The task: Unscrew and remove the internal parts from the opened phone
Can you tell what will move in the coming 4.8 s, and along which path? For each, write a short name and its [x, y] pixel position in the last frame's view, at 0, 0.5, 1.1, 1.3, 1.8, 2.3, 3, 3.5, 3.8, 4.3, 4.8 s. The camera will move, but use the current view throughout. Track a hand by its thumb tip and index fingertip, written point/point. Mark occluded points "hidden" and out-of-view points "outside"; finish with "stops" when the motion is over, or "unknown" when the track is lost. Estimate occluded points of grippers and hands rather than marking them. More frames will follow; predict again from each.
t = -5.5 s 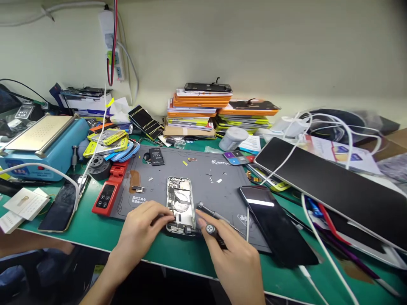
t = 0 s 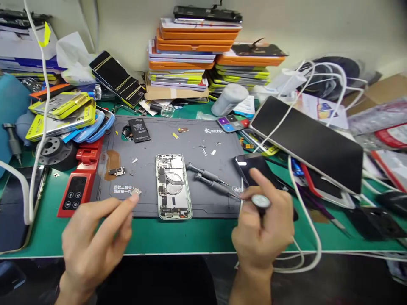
grey precision screwdriver: [260, 204] [243, 204] [209, 200] [185, 205] [173, 211] [170, 209] [176, 213] [174, 213] [176, 211] [207, 211] [192, 209]
left hand: [122, 206]/[134, 198] [163, 218]/[153, 220] [159, 216]/[150, 222] [157, 217]/[149, 225] [155, 217]/[151, 224] [156, 218]/[151, 225] [155, 217]/[149, 225] [155, 217]/[149, 225] [157, 216]/[151, 221] [158, 212]/[161, 211] [160, 210]/[165, 206]
right hand: [240, 195]/[246, 172] [222, 204]/[253, 194] [192, 204]/[240, 188] [172, 206]/[201, 197] [167, 210]/[169, 201] [176, 215]/[171, 204] [179, 216]/[183, 206] [179, 216]/[193, 202] [173, 213]/[197, 199] [193, 215]/[229, 205] [187, 212]/[211, 201]

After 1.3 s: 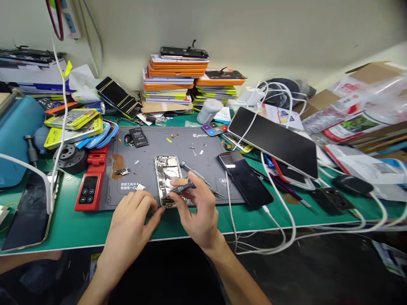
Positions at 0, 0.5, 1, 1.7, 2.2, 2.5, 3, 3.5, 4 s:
grey precision screwdriver: [182, 188] [174, 193] [171, 192] [176, 193] [175, 194] [176, 193] [199, 190] [188, 191] [185, 191]
left hand: [160, 206]/[154, 213] [159, 206]/[156, 213] [160, 207]/[156, 213] [159, 207]/[155, 213] [159, 207]/[154, 214] [160, 205]/[156, 210] [162, 201]/[164, 202] [163, 200]/[167, 198] [159, 201]/[166, 197]
right hand: [173, 195]/[192, 176] [169, 197]/[170, 180] [176, 201]/[172, 181] [179, 201]/[180, 181] [179, 201]/[186, 178] [174, 199]/[189, 177] [189, 199]/[211, 179] [185, 198]/[199, 178] [185, 199]/[199, 180]

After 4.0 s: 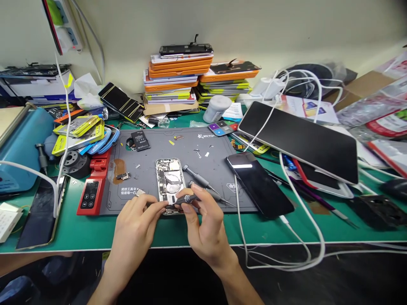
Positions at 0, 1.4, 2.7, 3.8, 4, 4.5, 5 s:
grey precision screwdriver: [183, 200] [181, 202] [179, 209] [182, 215] [182, 215] [123, 194] [227, 164]
left hand: [159, 208]/[166, 203] [162, 209]/[166, 204] [157, 207]/[161, 208] [139, 212]/[144, 212] [116, 222]/[119, 222] [94, 212]/[97, 209] [107, 215]/[107, 211]
right hand: [185, 207]/[195, 190] [183, 208]/[194, 189] [173, 205]/[166, 209] [176, 210]/[166, 209] [174, 209]/[171, 211] [126, 193]/[121, 193] [218, 167]/[215, 150]

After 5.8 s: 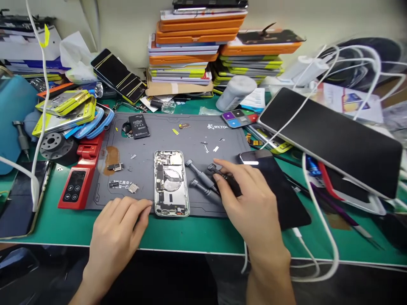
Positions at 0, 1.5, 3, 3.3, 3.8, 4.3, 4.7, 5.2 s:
grey precision screwdriver: [207, 192] [207, 192] [235, 194] [241, 198] [244, 196] [241, 194] stops
left hand: [145, 207]/[149, 206] [153, 214]/[149, 208] [151, 213]/[145, 218] [152, 214]/[146, 219] [152, 214]/[148, 218] [121, 218]/[128, 226] [110, 209]/[115, 204] [108, 189]/[111, 183]
right hand: [217, 175]/[213, 162] [210, 189]/[205, 184] [225, 197]/[240, 180] [230, 198]/[255, 180] [232, 198]/[251, 179] [227, 196]/[233, 179] [228, 198]/[251, 176] [225, 197]/[264, 174]

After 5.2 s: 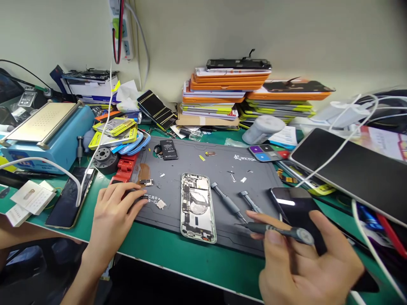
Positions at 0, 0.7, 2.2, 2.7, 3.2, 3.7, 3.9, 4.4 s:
grey precision screwdriver: [280, 231] [282, 230] [282, 227] [284, 229] [282, 229] [281, 235] [279, 235] [230, 247]
small dark metal phone bracket: [146, 197] [148, 199] [197, 224] [193, 226] stops
left hand: [143, 198]/[146, 193] [145, 197]/[147, 195] [194, 224]/[195, 222] [185, 225]/[188, 223] [183, 224]/[189, 221] [181, 234]/[197, 230] stops
right hand: [262, 228]/[308, 212] [263, 224]/[298, 207] [262, 231]/[283, 207] [261, 232]/[283, 209] [262, 232]/[282, 209] [257, 234]/[269, 212] [255, 232]/[270, 209] [220, 237]/[203, 223]

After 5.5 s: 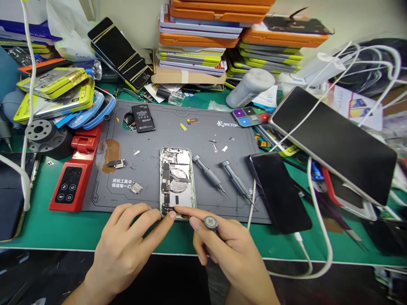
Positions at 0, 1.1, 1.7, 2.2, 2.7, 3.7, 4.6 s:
grey precision screwdriver: [212, 225] [199, 241] [189, 243] [203, 226] [202, 234] [209, 227] [256, 190]
left hand: [154, 224]/[172, 215] [157, 225]/[170, 217] [157, 225]/[166, 223] [160, 226]/[169, 215] [160, 226]/[169, 216] [158, 226]/[169, 217] [166, 212]/[167, 211]
right hand: [190, 216]/[172, 208] [194, 222]/[175, 220] [192, 226]/[169, 219] [197, 215]/[174, 215] [197, 218]/[177, 221] [201, 213]/[180, 212] [248, 194]/[276, 163]

